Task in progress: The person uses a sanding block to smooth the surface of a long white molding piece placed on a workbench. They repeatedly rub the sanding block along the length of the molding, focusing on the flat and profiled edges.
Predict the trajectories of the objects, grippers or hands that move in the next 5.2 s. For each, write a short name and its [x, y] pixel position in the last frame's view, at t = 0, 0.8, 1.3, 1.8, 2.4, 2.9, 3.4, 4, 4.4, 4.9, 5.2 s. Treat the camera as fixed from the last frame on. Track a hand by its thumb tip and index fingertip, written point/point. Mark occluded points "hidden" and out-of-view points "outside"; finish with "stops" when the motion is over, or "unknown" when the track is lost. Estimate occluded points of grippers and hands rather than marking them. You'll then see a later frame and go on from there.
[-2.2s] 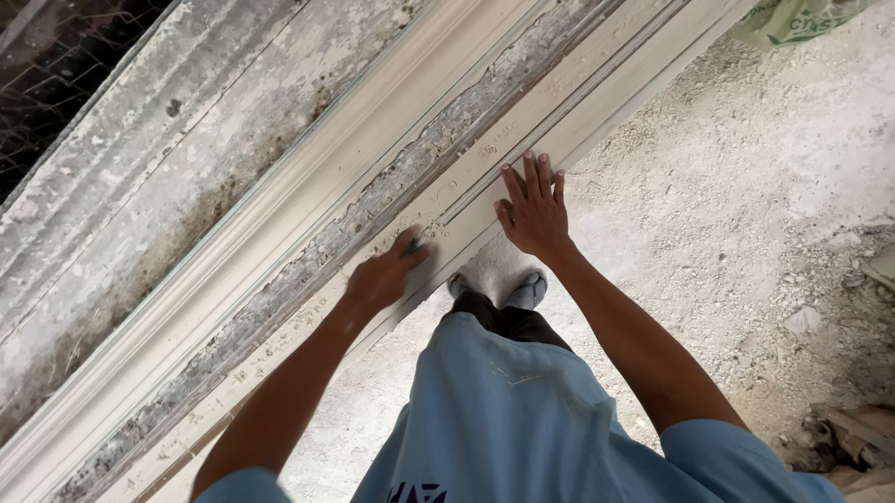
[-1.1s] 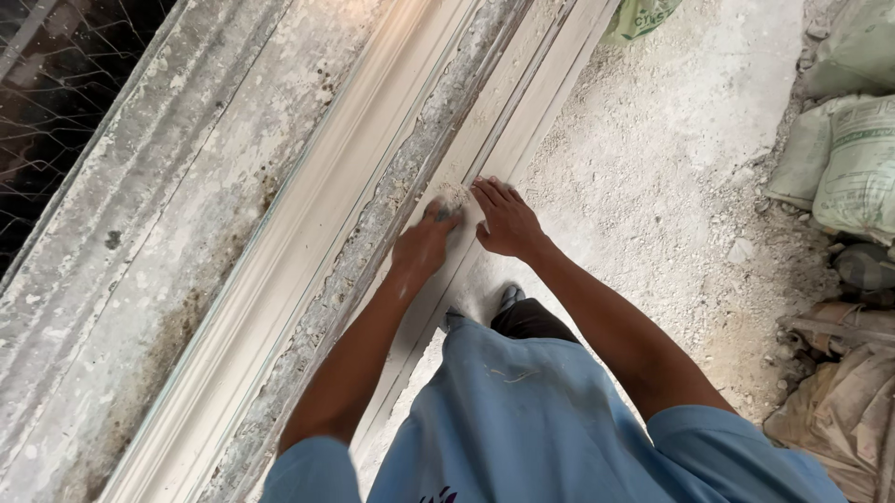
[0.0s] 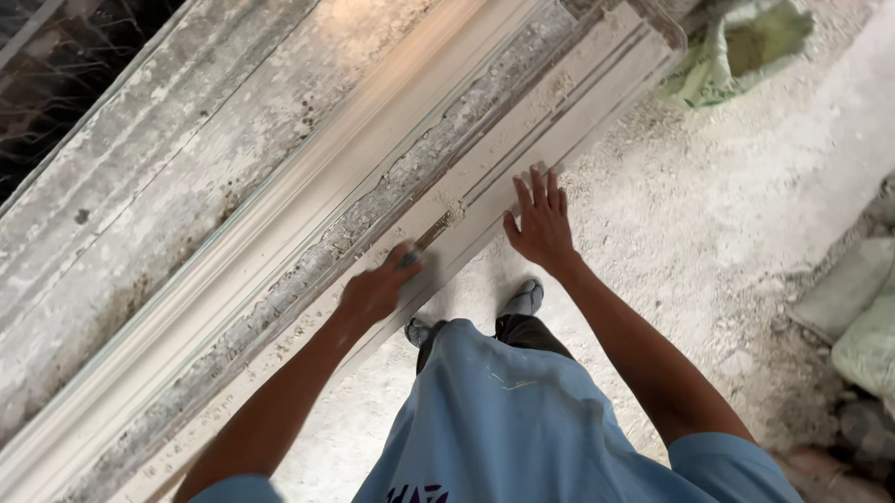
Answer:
metal scraper with purple handle: [407, 260] [469, 200] [479, 192] [548, 121] [592, 84] [607, 67] [634, 47] [640, 40] [636, 41] [496, 264] [452, 343]
left hand: [384, 287]/[424, 267] [458, 220]/[486, 207] [461, 219]/[492, 199] [528, 148]/[560, 131] [571, 112]/[602, 95] [590, 92]/[623, 73] [618, 70]/[646, 49] [628, 65]/[653, 48] [634, 64]/[643, 46] [507, 259]/[500, 263] [443, 343]/[459, 337]
right hand: [509, 212]/[519, 175] [521, 187]/[530, 155] [522, 183]/[536, 154] [651, 103]/[659, 75] [658, 64]/[677, 29] [650, 73]/[680, 27] [649, 72]/[683, 22] [650, 78]/[687, 24] [658, 66]/[692, 14] [556, 128]/[541, 125] [482, 229]/[482, 239]

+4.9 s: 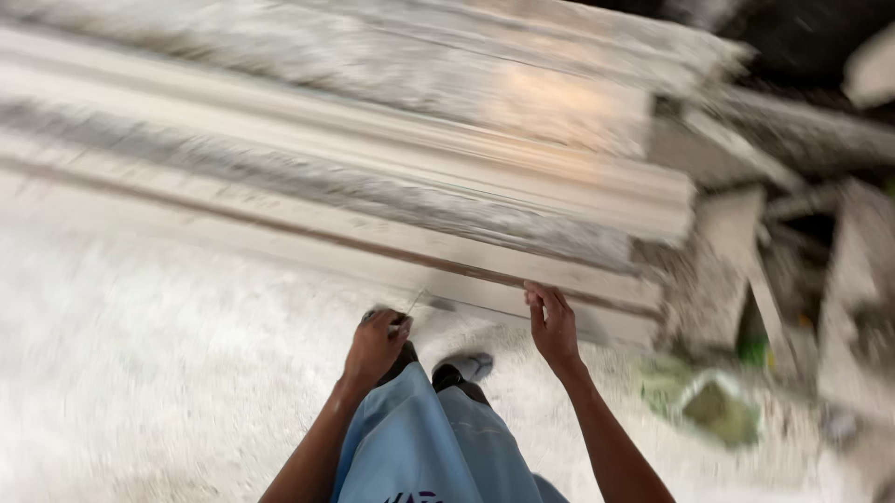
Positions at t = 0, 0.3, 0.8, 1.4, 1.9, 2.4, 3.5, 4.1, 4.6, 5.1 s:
metal scraper with purple handle: [399, 323] [310, 331] [90, 365] outside outside outside outside outside outside outside
left hand: [407, 329]/[401, 325] [305, 323]/[321, 332] [63, 349]/[86, 347] outside outside outside outside outside outside outside
right hand: [532, 299]/[528, 286] [421, 293]/[413, 299] [139, 327]/[150, 334] outside outside outside outside outside outside outside

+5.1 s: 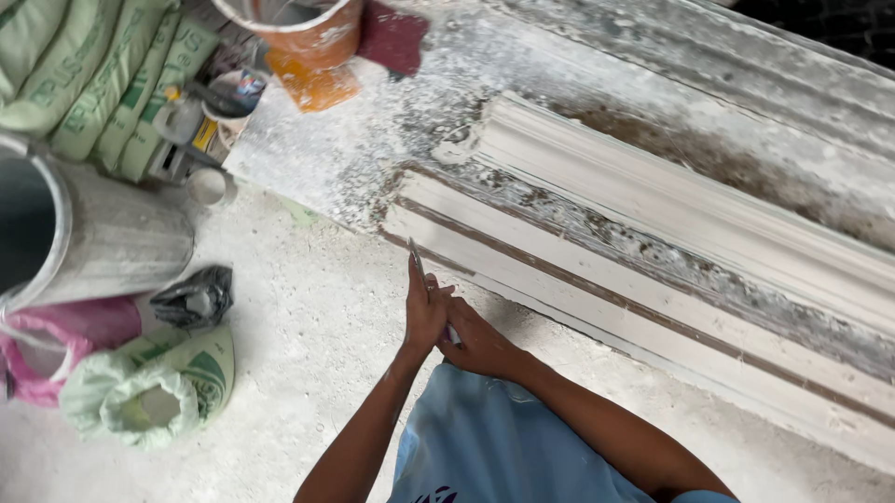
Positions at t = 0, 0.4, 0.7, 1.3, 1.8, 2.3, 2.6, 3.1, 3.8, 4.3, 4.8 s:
metal scraper with purple handle: [431, 293] [449, 273] [453, 284] [472, 273] [477, 280] [415, 246] [510, 293] [563, 316] [615, 337] [540, 306] [655, 358]
left hand: [436, 287]/[413, 256] [434, 297]/[464, 279] [424, 290]/[468, 293] [447, 274]/[475, 291] [448, 273]/[476, 296] [387, 237]/[420, 265] [484, 294]/[509, 308] [546, 323]/[564, 331] [590, 335]/[614, 353] [512, 305]/[542, 321] [633, 355]/[654, 370]
right hand: [439, 339]/[436, 312] [543, 337]/[536, 324] [567, 339]/[558, 330] [565, 329]/[562, 322] [566, 334]/[562, 321] [570, 344]/[567, 327] [570, 345]/[561, 327] [564, 362]/[560, 350] [606, 399]/[609, 386] [648, 398]/[643, 380] [653, 385]/[646, 368]

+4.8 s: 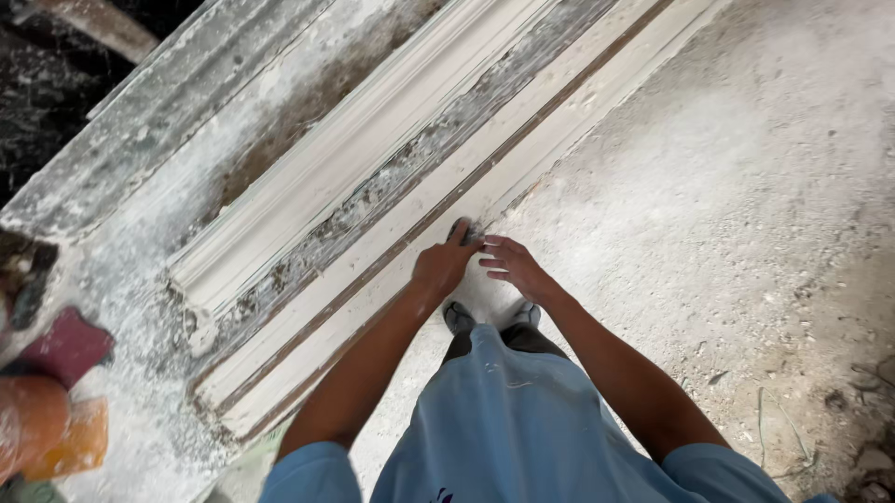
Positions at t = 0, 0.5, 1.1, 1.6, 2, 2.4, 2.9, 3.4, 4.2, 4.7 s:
metal scraper with purple handle: [467, 238] [503, 192] [467, 241] [518, 196] [521, 184] [508, 205] [560, 145] [600, 107] [586, 125] [590, 123]
left hand: [455, 257]/[479, 241] [500, 211]/[515, 202] [453, 263]/[480, 247] [508, 215]/[533, 202] [515, 208]/[538, 190] [500, 228]/[522, 211] [548, 170]/[572, 153] [593, 128]/[609, 120] [588, 150]/[597, 132] [592, 140]/[598, 134]
right hand: [494, 246]/[485, 238] [510, 255]/[504, 248] [527, 249]/[515, 245] [599, 204]/[581, 205] [585, 167]/[566, 171] [583, 155]/[564, 156] [594, 154]/[576, 158] [614, 172]/[600, 171] [633, 175]/[621, 171] [655, 140]/[643, 139]

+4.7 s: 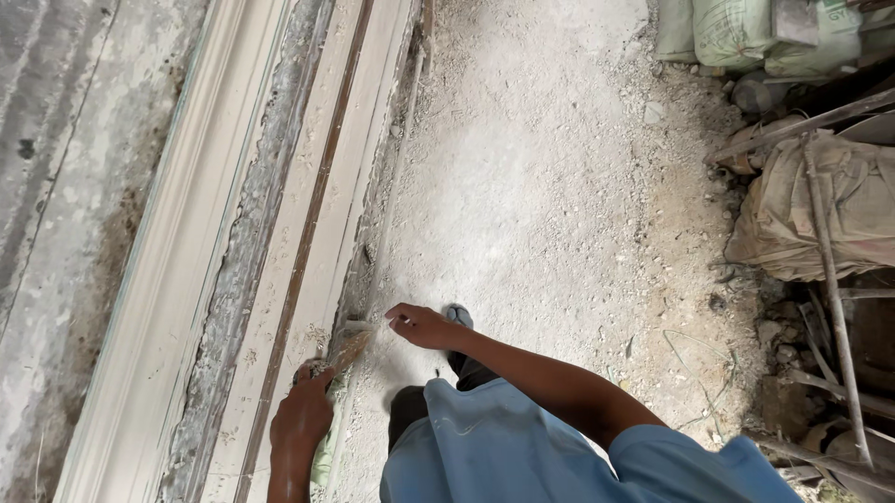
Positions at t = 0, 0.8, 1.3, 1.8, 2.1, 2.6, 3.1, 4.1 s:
metal scraper with purple handle: [313, 374] [312, 398] [309, 350] [323, 334] [312, 384] [333, 310] [321, 343] [355, 216]
left hand: [321, 397]/[332, 369] [318, 434]/[328, 394] [314, 377]/[325, 345] [329, 354]/[338, 327] [312, 416]/[330, 380] [339, 328]/[349, 308] [323, 370]/[340, 335] [352, 245]/[371, 219]
right hand: [393, 324]/[389, 317] [350, 353]/[339, 320] [368, 356]/[361, 335] [355, 377]/[345, 368] [369, 369]/[359, 358] [373, 364]/[365, 353] [384, 334]/[377, 328] [391, 210]/[364, 179]

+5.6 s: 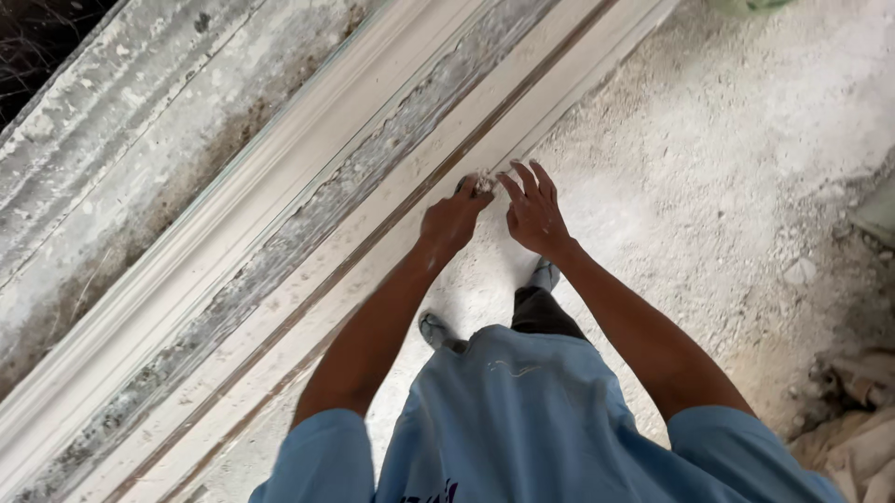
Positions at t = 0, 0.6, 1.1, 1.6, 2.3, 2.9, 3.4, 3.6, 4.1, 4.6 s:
metal scraper with purple handle: [474, 190] [447, 225] [464, 210] [453, 216] [488, 184] [528, 140] [588, 83] [547, 129] [604, 61] [538, 139]
left hand: [465, 212]/[489, 194] [431, 250]/[464, 229] [455, 232]/[481, 213] [445, 237]/[471, 219] [475, 206]/[507, 186] [511, 164]/[542, 152] [575, 101]/[599, 93] [538, 147]/[564, 134] [598, 85]/[605, 83] [523, 162]/[556, 144]
right hand: [517, 205]/[498, 175] [569, 145]/[556, 108] [580, 146]/[557, 113] [584, 150]/[557, 114] [646, 68]/[638, 28] [655, 61]/[637, 33] [656, 66]/[633, 40] [656, 66]/[634, 39] [669, 53]/[651, 5] outside

